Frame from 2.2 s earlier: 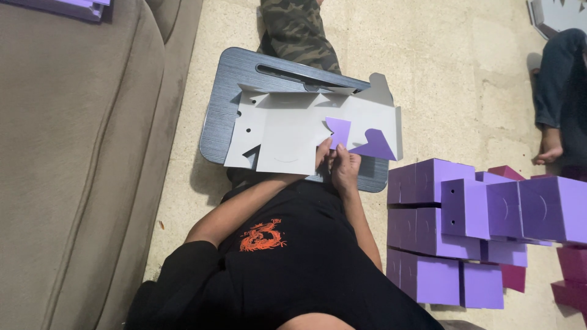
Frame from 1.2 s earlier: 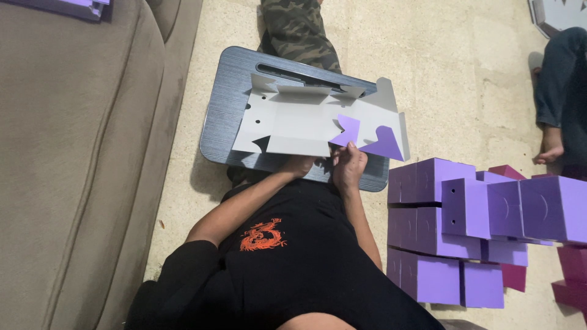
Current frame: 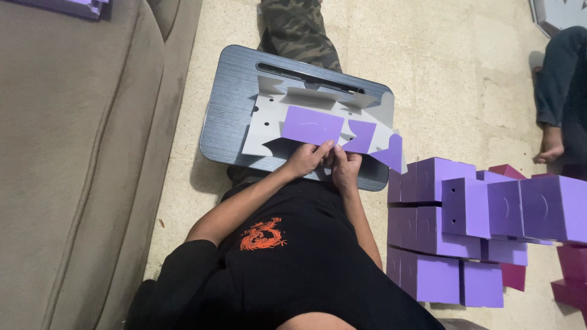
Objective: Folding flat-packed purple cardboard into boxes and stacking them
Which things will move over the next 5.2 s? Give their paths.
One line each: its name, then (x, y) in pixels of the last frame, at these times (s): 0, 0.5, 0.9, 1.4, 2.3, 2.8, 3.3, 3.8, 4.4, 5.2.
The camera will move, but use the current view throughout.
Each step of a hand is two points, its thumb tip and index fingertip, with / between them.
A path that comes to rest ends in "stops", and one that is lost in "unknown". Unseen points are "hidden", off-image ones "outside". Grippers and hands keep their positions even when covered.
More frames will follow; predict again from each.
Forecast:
purple fold-up cardboard box: (323, 123) (326, 119) (325, 119) (328, 120) (333, 120) (335, 121) (339, 119) (339, 119) (350, 119) (347, 117)
left hand: (333, 144)/(329, 160) (330, 140)/(328, 154) (332, 139)/(330, 157) (324, 134)/(330, 152) (327, 134)/(328, 154) (321, 131)/(325, 153) (319, 128)/(324, 149) (318, 125)/(324, 146) (331, 136)/(329, 151) (318, 128)/(319, 146)
right hand: (336, 146)/(333, 150) (338, 143)/(336, 151) (333, 141)/(328, 152) (339, 141)/(334, 151) (345, 140)/(339, 150) (347, 139)/(338, 148) (348, 138)/(338, 148) (346, 139)/(338, 148) (351, 139)/(345, 148) (351, 139)/(341, 148)

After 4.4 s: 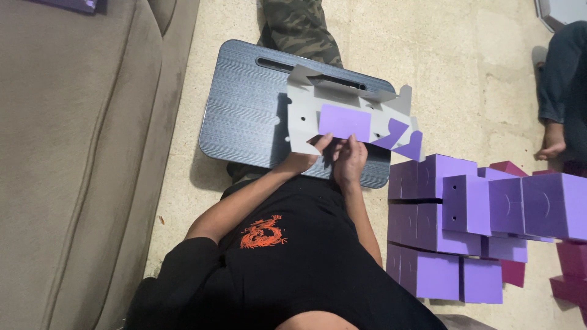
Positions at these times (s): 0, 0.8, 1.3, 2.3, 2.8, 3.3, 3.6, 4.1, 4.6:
purple fold-up cardboard box: (351, 115) (348, 113) (348, 112) (348, 115) (340, 116) (339, 123) (351, 117) (347, 81) (323, 73)
left hand: (332, 133)/(329, 147) (319, 124)/(319, 143) (305, 119)/(314, 143) (284, 114)/(298, 139) (274, 113)/(283, 141) (256, 103)/(259, 133) (326, 116)/(322, 101) (356, 98)/(354, 80) (337, 88)/(330, 62)
right hand: (352, 135)/(346, 145) (352, 135)/(342, 144) (353, 136)/(345, 145) (347, 135)/(343, 146) (338, 136)/(330, 145) (339, 136)/(335, 149) (351, 136)/(360, 136) (396, 89)/(387, 88) (456, 106)/(443, 117)

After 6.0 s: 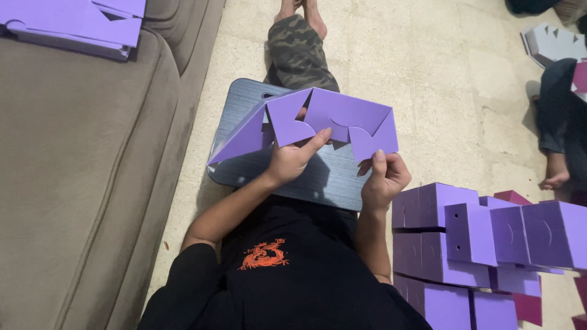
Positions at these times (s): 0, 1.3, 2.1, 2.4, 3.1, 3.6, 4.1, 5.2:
purple fold-up cardboard box: (316, 121) (307, 139) (286, 142) (284, 142) (291, 141) (294, 137) (289, 136) (285, 138)
left hand: (326, 133)/(318, 117) (313, 143)/(301, 128) (319, 183)/(316, 175) (312, 174)/(312, 173) (313, 151)/(314, 148) (320, 143)/(323, 141) (324, 149)/(327, 147) (337, 226)/(333, 217)
right hand: (379, 151)/(370, 162) (363, 184)/(386, 147) (351, 159)/(349, 149) (337, 167)/(344, 150) (364, 177)/(366, 175) (354, 145)/(358, 146) (337, 153)/(339, 145) (287, 156)/(287, 135)

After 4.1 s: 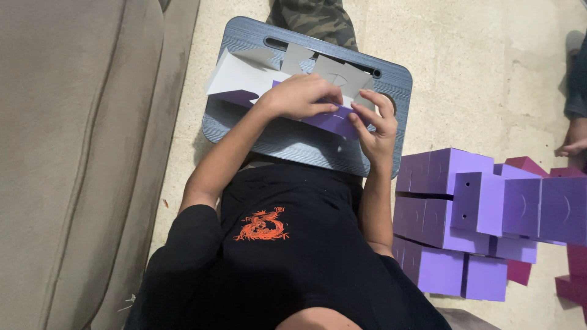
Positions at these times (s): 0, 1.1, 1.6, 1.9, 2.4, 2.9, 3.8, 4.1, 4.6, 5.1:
purple fold-up cardboard box: (295, 92) (290, 95) (326, 49) (389, 65) (357, 99) (341, 103) (343, 113) (344, 113) (348, 109) (349, 115)
left hand: (335, 109)/(338, 106) (344, 196)/(341, 185) (346, 169)/(350, 156) (337, 134)/(351, 134) (315, 110)/(319, 114) (313, 110)/(319, 118) (329, 129)/(332, 129) (335, 138)/(338, 125) (346, 147)/(342, 159) (344, 140)/(338, 156)
right hand: (349, 114)/(352, 105) (292, 116)/(292, 91) (344, 80)/(344, 73) (414, 96)/(420, 89) (382, 121)/(401, 115) (373, 133)/(382, 116) (377, 145)/(371, 155) (373, 142)/(367, 154) (368, 142)/(365, 143) (357, 135)/(362, 130)

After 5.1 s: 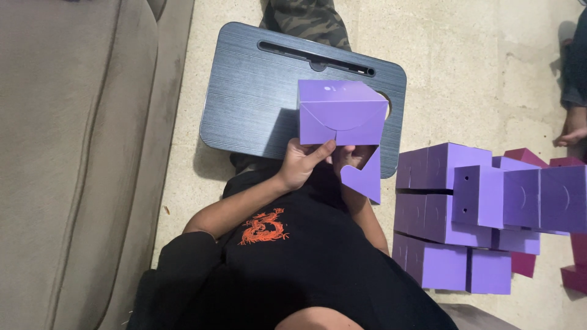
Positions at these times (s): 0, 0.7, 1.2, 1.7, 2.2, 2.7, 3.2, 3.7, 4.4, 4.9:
purple fold-up cardboard box: (342, 116) (358, 108) (350, 111) (337, 80) (336, 83) (317, 82) (336, 79) (341, 83) (341, 83) (334, 80)
left hand: (338, 140)/(333, 157) (307, 147)/(294, 142) (309, 140)/(300, 95) (291, 104)/(282, 96) (291, 104)/(288, 83) (305, 118)/(300, 113) (308, 121)/(305, 117) stops
right hand: (351, 135)/(357, 130) (371, 128)/(368, 136) (374, 124)/(364, 130) (305, 148)/(301, 137) (347, 136)/(351, 129) (317, 134)/(318, 119) (325, 131)/(331, 114) (342, 121)/(351, 114) (334, 123)/(342, 116) (324, 126)/(332, 111)

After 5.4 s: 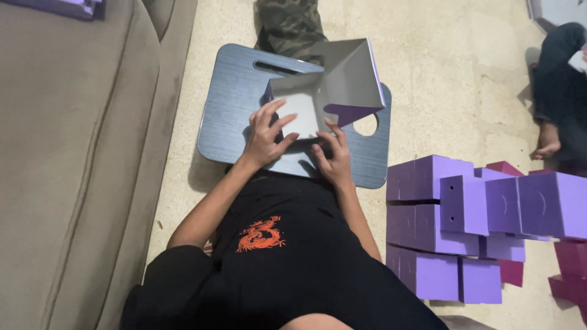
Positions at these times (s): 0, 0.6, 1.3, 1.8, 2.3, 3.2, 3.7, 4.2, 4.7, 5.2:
purple fold-up cardboard box: (319, 96) (318, 120) (315, 136) (312, 140) (311, 140) (315, 138) (317, 139) (317, 132) stops
left hand: (298, 134)/(295, 117) (282, 113)/(282, 113) (287, 118)/(280, 105) (285, 122)/(282, 106) (286, 124)/(283, 108) (285, 134)/(280, 114) (286, 130)/(280, 119) stops
right hand: (315, 144)/(318, 131) (340, 139)/(339, 136) (344, 139)/(348, 133) (346, 134)/(351, 134) (344, 145)/(354, 123) (350, 144)/(355, 123) (345, 136)/(355, 124) (361, 124)/(356, 119) stops

